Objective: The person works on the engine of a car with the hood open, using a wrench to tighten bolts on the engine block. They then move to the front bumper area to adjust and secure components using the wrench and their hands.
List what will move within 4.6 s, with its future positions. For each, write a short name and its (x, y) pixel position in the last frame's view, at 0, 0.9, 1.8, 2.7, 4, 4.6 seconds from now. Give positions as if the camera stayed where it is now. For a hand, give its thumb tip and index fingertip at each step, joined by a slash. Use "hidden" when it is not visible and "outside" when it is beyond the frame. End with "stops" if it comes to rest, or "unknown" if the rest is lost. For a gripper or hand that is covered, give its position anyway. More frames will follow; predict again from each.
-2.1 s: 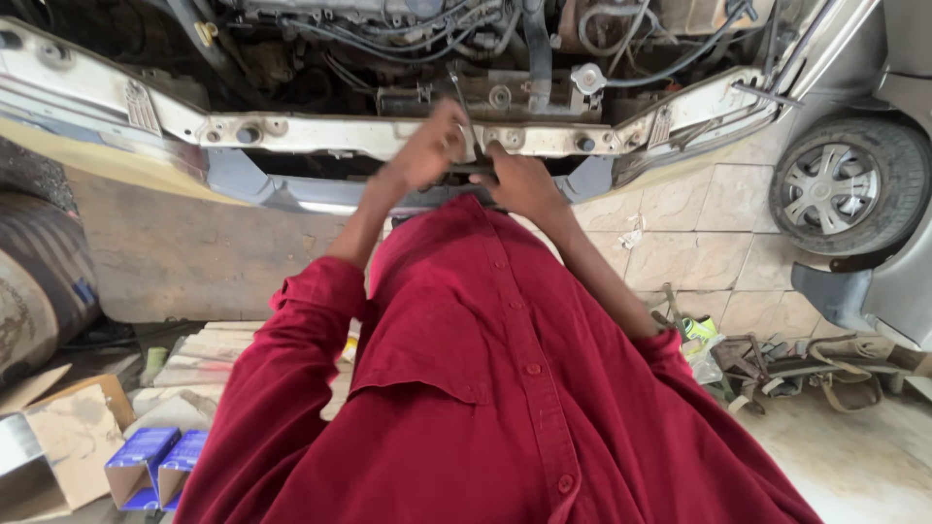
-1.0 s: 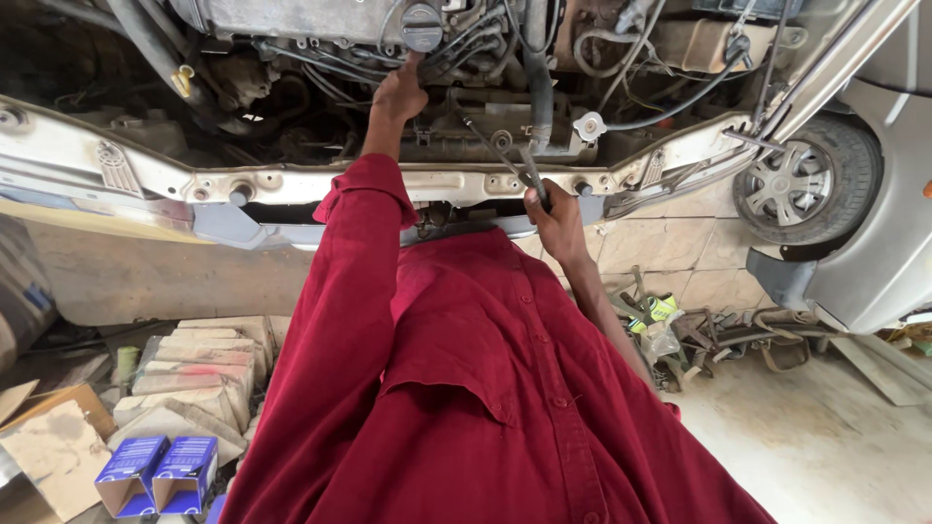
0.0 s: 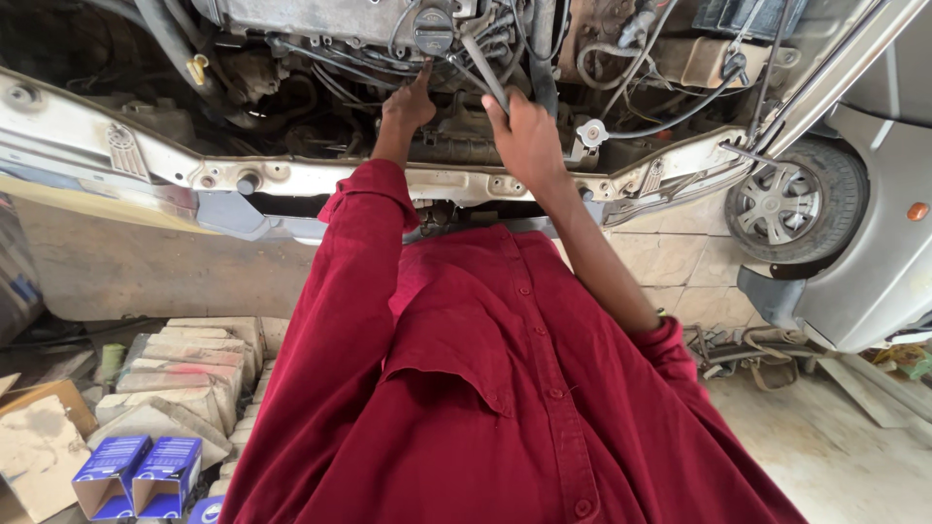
T-handle socket wrench: (482, 79) (481, 73) (456, 66) (454, 80) (437, 63) (450, 75)
left hand: (430, 99)/(436, 33) (476, 149)/(470, 79) (460, 87)/(463, 30) (468, 41)/(474, 13) (422, 65)/(415, 25) outside
right hand: (484, 97)/(503, 109) (478, 99)/(492, 102) (466, 95)/(484, 85) (448, 102)/(448, 43) (448, 63)/(465, 42) (437, 109)/(443, 80)

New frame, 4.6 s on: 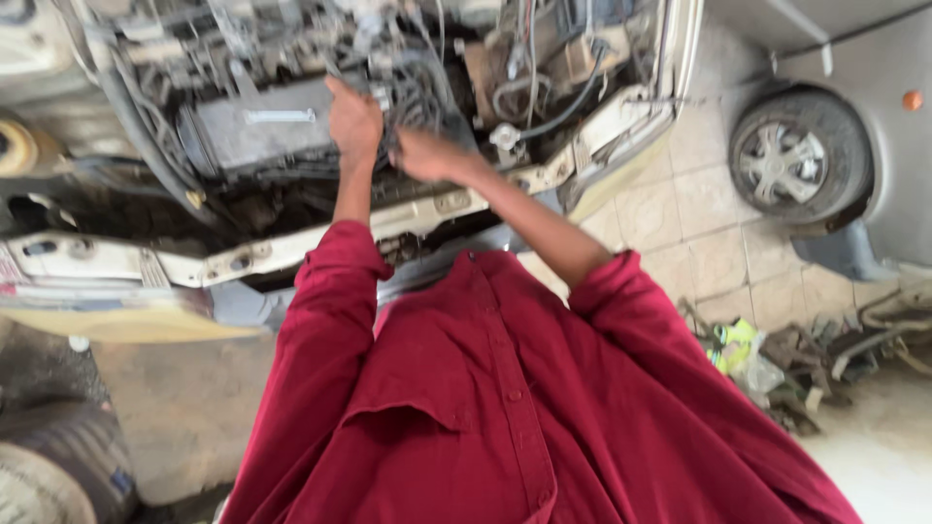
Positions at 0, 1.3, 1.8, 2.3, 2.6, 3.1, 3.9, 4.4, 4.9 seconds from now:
T-handle socket wrench: (384, 134) (372, 71) (377, 103) (384, 123) (377, 97) (382, 114) (387, 125) (389, 133) (369, 123)
left hand: (371, 81)/(327, 60) (376, 100)/(338, 32) (370, 99)/(348, 85) (397, 108)/(360, 55) (381, 122)/(390, 69) (373, 109)/(363, 103) (368, 106)/(361, 104) (368, 117)/(362, 119) (361, 99)/(354, 94)
right hand: (378, 157)/(380, 139) (392, 98)/(373, 52) (393, 101)/(395, 81) (388, 185)/(389, 165) (400, 106)/(381, 65) (377, 123)/(401, 105) (378, 126)/(410, 123) (376, 134)/(413, 138) (352, 122)/(391, 132)

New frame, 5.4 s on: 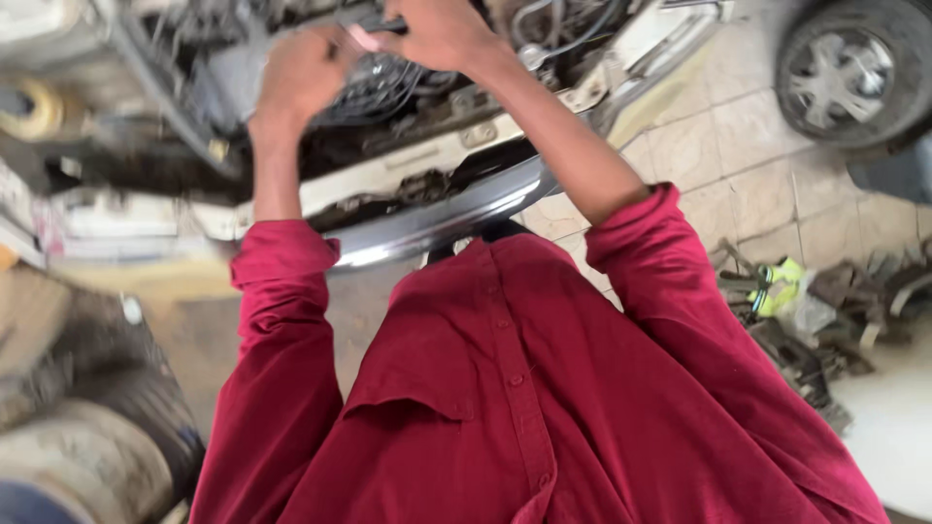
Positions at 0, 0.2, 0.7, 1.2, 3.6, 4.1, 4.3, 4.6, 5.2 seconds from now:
T-handle socket wrench: (376, 29) (372, 137) (402, 231) (386, 180) (286, 90) (349, 144) (350, 168) (315, 192) (277, 184)
left hand: (361, 34)/(345, 43) (372, 146)/(352, 156) (412, 247)/(400, 254) (398, 194)/(383, 198) unknown

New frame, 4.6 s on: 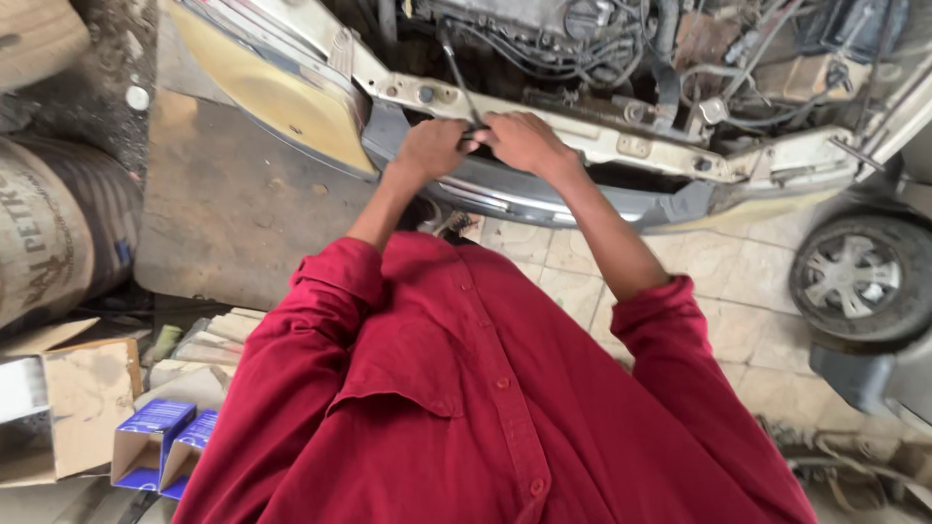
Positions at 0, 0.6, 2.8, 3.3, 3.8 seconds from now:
T-handle socket wrench: (467, 102) (436, 70) hidden hidden hidden
left hand: (479, 139)/(464, 136) (448, 108)/(442, 107) outside stops
right hand: (474, 135)/(482, 134) (437, 96)/(451, 106) unknown

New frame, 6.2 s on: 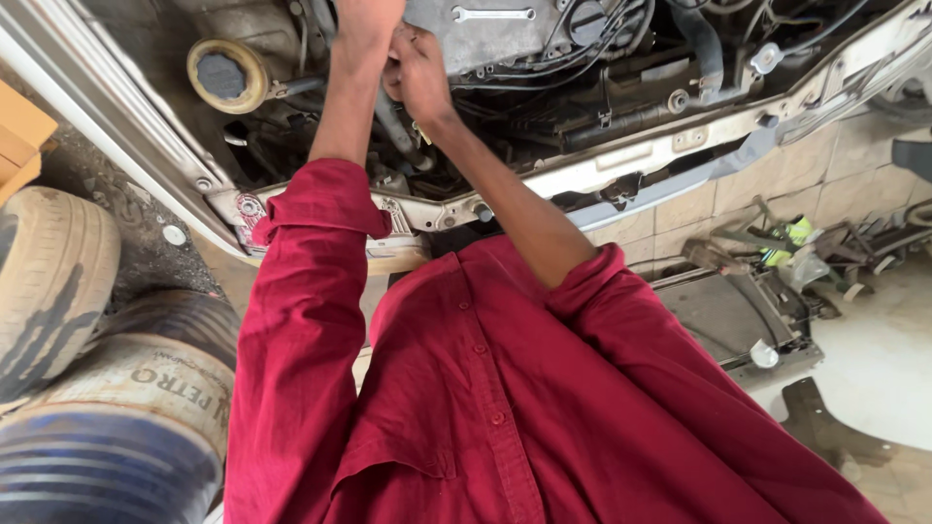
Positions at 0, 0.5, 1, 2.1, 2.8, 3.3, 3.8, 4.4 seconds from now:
T-handle socket wrench: hidden hidden hidden (593, 163) (585, 165) (608, 152) (693, 234) (704, 248)
right hand: outside/(377, 29) outside/(370, 31) outside/(608, 0) (602, 197)/(608, 213) (598, 204)/(599, 216) (623, 188)/(616, 196) (695, 271)/(692, 278) (758, 257)/(744, 264)

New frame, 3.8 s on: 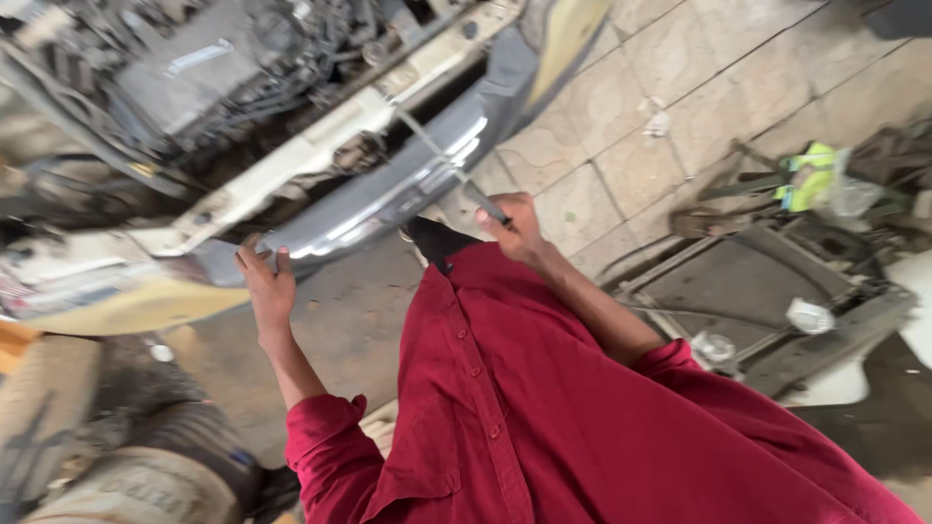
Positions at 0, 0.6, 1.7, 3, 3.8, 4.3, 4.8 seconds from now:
T-handle socket wrench: (459, 175) (503, 187) outside outside outside outside outside
small silver spanner: hidden hidden hidden outside (484, 44) (492, 45) (486, 74)
left hand: (285, 251)/(256, 233) (395, 232)/(394, 227) (543, 43)/(535, 52) (522, 15)/(522, 12) (478, 67)/(476, 68) (482, 68)/(480, 68) (482, 90)/(474, 76)
right hand: (478, 213)/(498, 225) (536, 172)/(548, 189) outside outside outside outside (562, 19)/(568, 38)

